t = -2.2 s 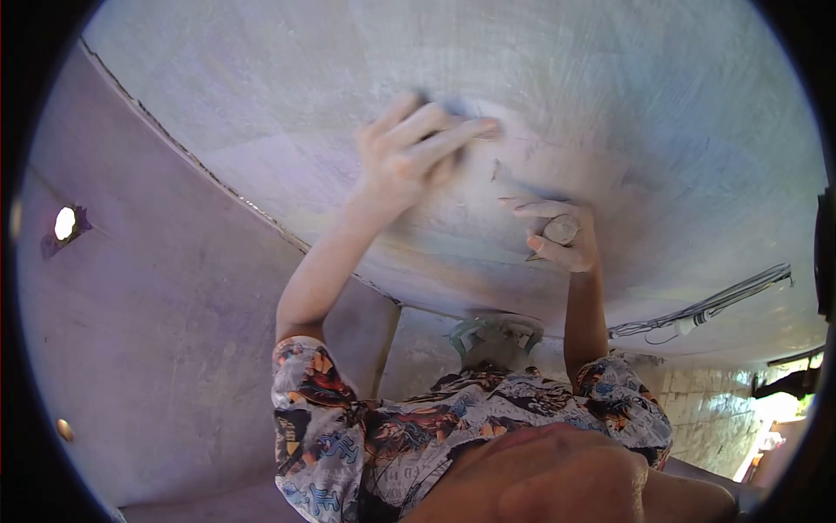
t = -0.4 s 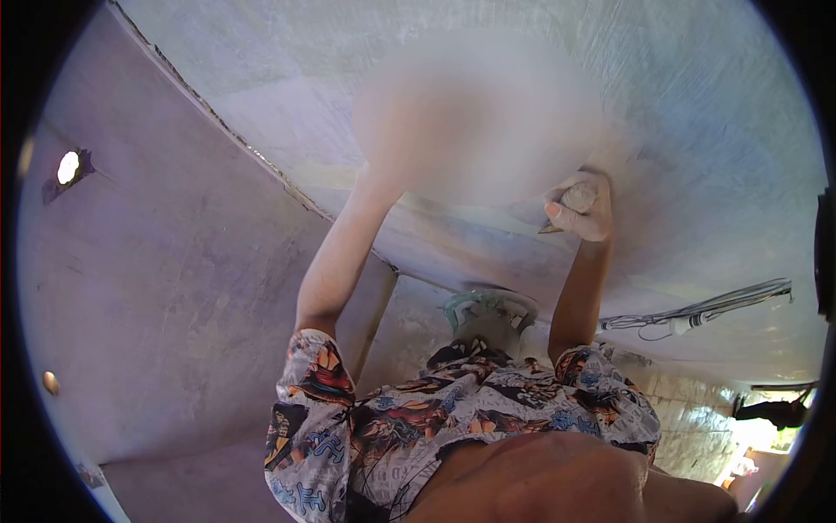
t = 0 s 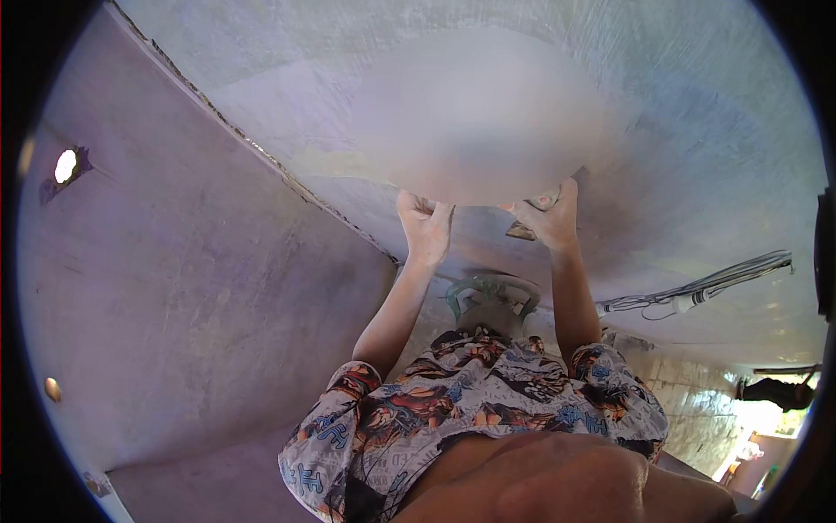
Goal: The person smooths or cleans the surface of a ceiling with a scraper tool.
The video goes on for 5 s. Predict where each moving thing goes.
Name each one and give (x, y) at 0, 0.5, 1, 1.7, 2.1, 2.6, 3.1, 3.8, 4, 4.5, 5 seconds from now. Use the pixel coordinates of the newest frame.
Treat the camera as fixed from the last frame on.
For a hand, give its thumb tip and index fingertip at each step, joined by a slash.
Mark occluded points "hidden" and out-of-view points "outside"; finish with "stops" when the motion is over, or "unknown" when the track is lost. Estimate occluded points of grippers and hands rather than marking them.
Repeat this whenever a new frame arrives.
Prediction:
rusty metal scraper: (534, 218) (546, 213) (548, 208) (447, 195) (470, 188) (489, 121) (482, 113) (482, 122) (492, 121) stops
folded piece of sandpaper: (428, 204) (480, 211) (577, 174) (528, 184) (597, 65) (529, 39) (503, 32) (484, 32) (569, 71) (515, 36) (569, 71)
left hand: (452, 181)/(443, 163) (517, 213)/(509, 202) (522, 283)/(532, 261) (435, 184)/(465, 163) (494, 169)/(479, 175) (526, 113)/(518, 93) (526, 102)/(535, 111) (518, 112)/(530, 119) (530, 109)/(535, 123) (529, 114)/(537, 116) (529, 111)/(532, 110)
right hand: (497, 201)/(503, 171) (544, 171)/(548, 168) (589, 182)/(591, 174) (549, 188)/(546, 176) (573, 62)/(575, 37) (536, 59)/(514, 36) (516, 60)/(485, 28) (504, 66)/(501, 43) (587, 100)/(582, 78) (528, 72)/(528, 55) (573, 97)/(569, 73)

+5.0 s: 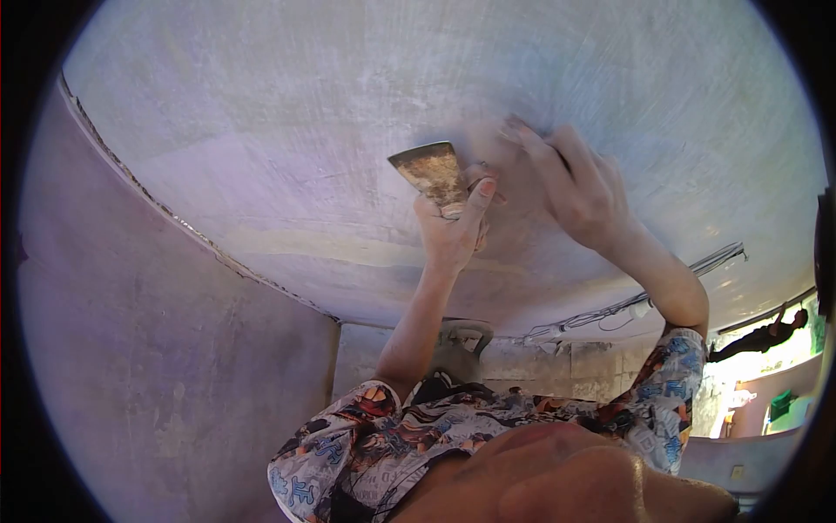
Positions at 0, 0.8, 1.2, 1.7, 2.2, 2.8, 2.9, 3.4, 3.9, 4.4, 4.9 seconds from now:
rusty metal scraper: (444, 191) (441, 186) (446, 183) (460, 175) (530, 255) (547, 251) (547, 257) (560, 256) (555, 259) (514, 249) (392, 224)
folded piece of sandpaper: (529, 137) (507, 135) (494, 111) (547, 133) (554, 278) (539, 291) (544, 294) (555, 289) (551, 292) (517, 287) (499, 262)
left hand: (483, 180)/(484, 175) (483, 177)/(485, 177) (483, 172)/(493, 179) (495, 168)/(499, 175) (541, 261)/(533, 282) (561, 261)/(548, 273) (559, 264)/(552, 255) (487, 156)/(505, 152) outside (484, 256)/(480, 208) (392, 245)/(432, 252)
right hand: (532, 164)/(530, 140) (496, 160)/(503, 128) (494, 145)/(493, 115) (546, 159)/(541, 131) (545, 280)/(543, 256) (506, 302)/(518, 279) (515, 301)/(523, 280) (526, 296)/(533, 275) (520, 300)/(528, 277) (486, 298)/(493, 269) (480, 289)/(477, 251)

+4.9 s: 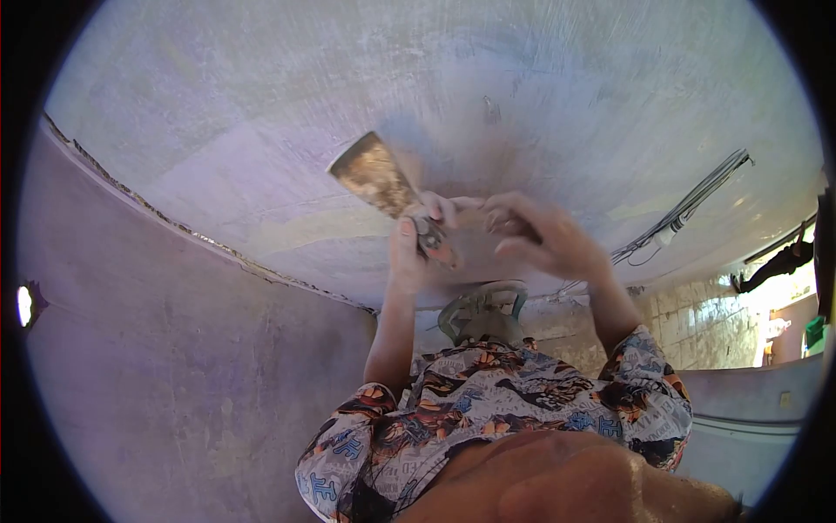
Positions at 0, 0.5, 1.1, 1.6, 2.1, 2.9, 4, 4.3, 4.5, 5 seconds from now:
rusty metal scraper: (398, 200) (410, 153) (440, 147) (445, 156) (457, 160) (450, 161) (455, 157) (449, 153) (443, 155) (350, 160)
folded piece of sandpaper: (511, 222) (474, 44) (465, 42) (440, 50) (442, 54) (448, 47) (494, 32) (478, 26) (456, 24) (509, 55)
left hand: (401, 220)/(443, 221) (459, 136)/(468, 112) (493, 140)/(488, 108) (495, 142)/(488, 111) (496, 146)/(491, 118) (491, 144)/(483, 114) (494, 142)/(489, 112) (490, 141)/(488, 116) (490, 144)/(490, 116) (396, 138)/(405, 135)
right hand: (495, 251)/(488, 214) (472, 63)/(460, 42) (481, 63)/(445, 38) (457, 74)/(422, 49) (462, 76)/(449, 56) (469, 66)/(443, 40) (508, 41)/(495, 27) (499, 40)/(482, 23) (477, 42)/(463, 25) (523, 75)/(506, 53)

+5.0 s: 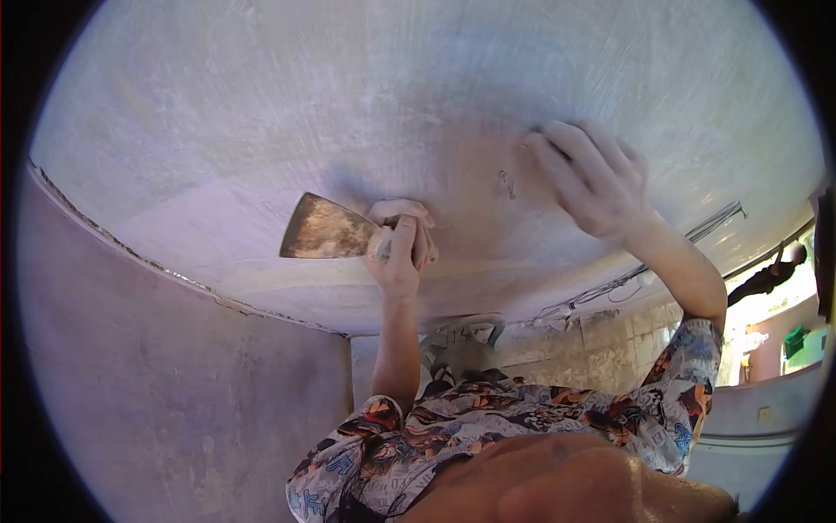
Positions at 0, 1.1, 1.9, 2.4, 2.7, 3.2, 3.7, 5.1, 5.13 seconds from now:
rusty metal scraper: (358, 237) (345, 219) (348, 216) (354, 211) (354, 213) (358, 217) (365, 211) (359, 214) (360, 218)
folded piece of sandpaper: (543, 139) (485, 139) (531, 135) (462, 132) (482, 126) (493, 133) (513, 144) (643, 191) (642, 203)
left hand: (409, 215)/(419, 212) (387, 200)/(397, 198) (386, 203)/(398, 202) (395, 210)/(402, 208) (394, 208)/(396, 205) (391, 208)/(398, 208) (395, 207)/(405, 207) (386, 212)/(399, 213) (387, 220)/(400, 221)
right hand: (553, 161)/(542, 138) (523, 173)/(511, 153) (539, 174)/(531, 151) (492, 172)/(488, 159) (501, 171)/(491, 152) (494, 171)/(483, 151) (526, 172)/(515, 147) (629, 190)/(629, 179) (625, 202)/(625, 192)

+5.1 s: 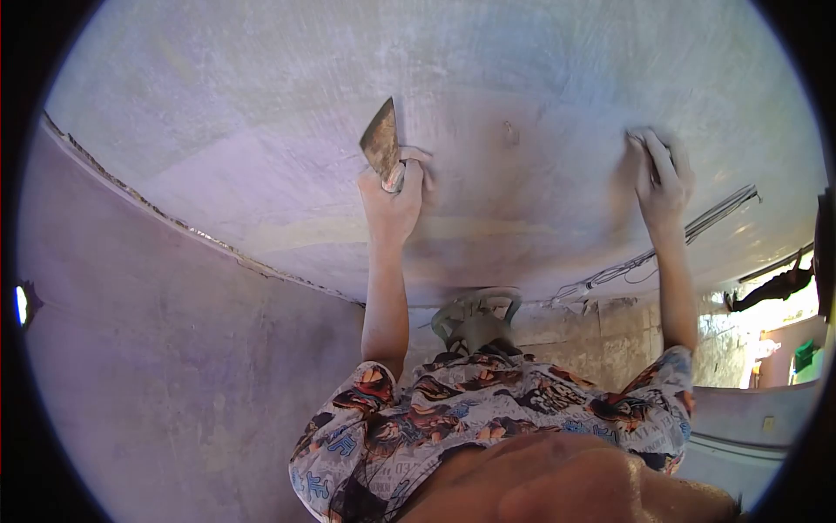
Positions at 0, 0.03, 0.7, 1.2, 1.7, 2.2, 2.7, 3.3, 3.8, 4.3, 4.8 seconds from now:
rusty metal scraper: (388, 160) (388, 164) (564, 235) (622, 230) (623, 250) (613, 235) (554, 263) (504, 300) (551, 231) (570, 207) (598, 224)
folded piece of sandpaper: (645, 146) (646, 158) (574, 271) (614, 263) (623, 269) (613, 265) (576, 287) (600, 277) (654, 156) (639, 142) (667, 176)
left hand: (412, 158)/(424, 159) (413, 166)/(424, 167) (586, 256)/(566, 252) (612, 126)/(616, 52) (571, 35)/outside outside (473, 258)/(446, 235) (534, 291)/(530, 301) (570, 218)/(588, 202) (588, 198)/(614, 169) (616, 222)/(637, 197)
right hand: (633, 146)/(632, 135) (631, 157)/(630, 147) (541, 297)/(548, 242) (594, 272)/(596, 259) (607, 278)/(608, 265) (598, 275)/(598, 262) (561, 303)/(557, 281) (591, 290)/(586, 273) (654, 167)/(654, 150) (640, 160)/(643, 149) (669, 192)/(672, 178)

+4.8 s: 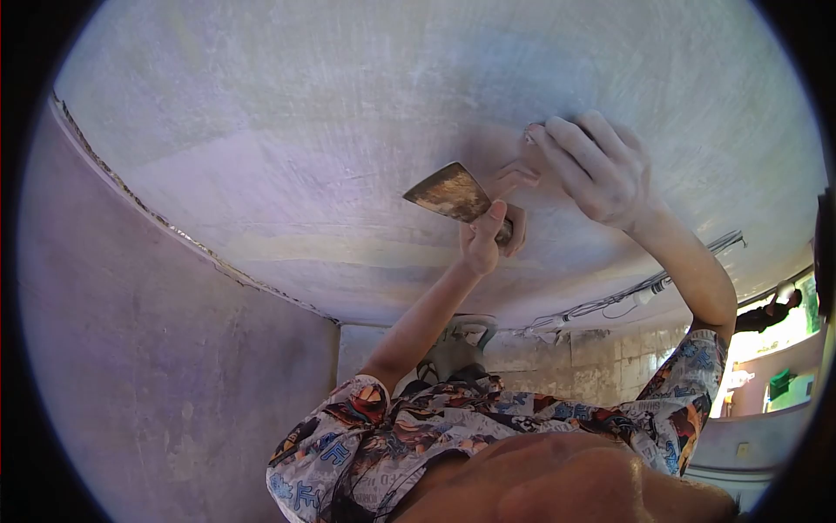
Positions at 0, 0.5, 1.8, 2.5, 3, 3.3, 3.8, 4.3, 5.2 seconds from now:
rusty metal scraper: (469, 205) (472, 218) (426, 198) (415, 194) (396, 184) (384, 182) (379, 180) (375, 180) (383, 175)
folded piece of sandpaper: (541, 136) (525, 132) (483, 108) (492, 116) (453, 94) (442, 96) (465, 96) (418, 88) (363, 80)
left hand: (487, 200)/(528, 175) (497, 218)/(532, 190) (452, 195)/(486, 171) (433, 188)/(467, 164) (424, 181)/(461, 162) (411, 180)/(449, 162) (396, 173)/(435, 149) (400, 179)/(435, 157) (408, 177)/(439, 155)
right hand: (552, 157)/(547, 137) (544, 164)/(538, 142) (494, 135)/(482, 106) (507, 141)/(494, 112) (467, 131)/(451, 102) (452, 127)/(443, 101) (473, 114)/(465, 96) (431, 110)/(420, 91) (393, 93)/(381, 82)

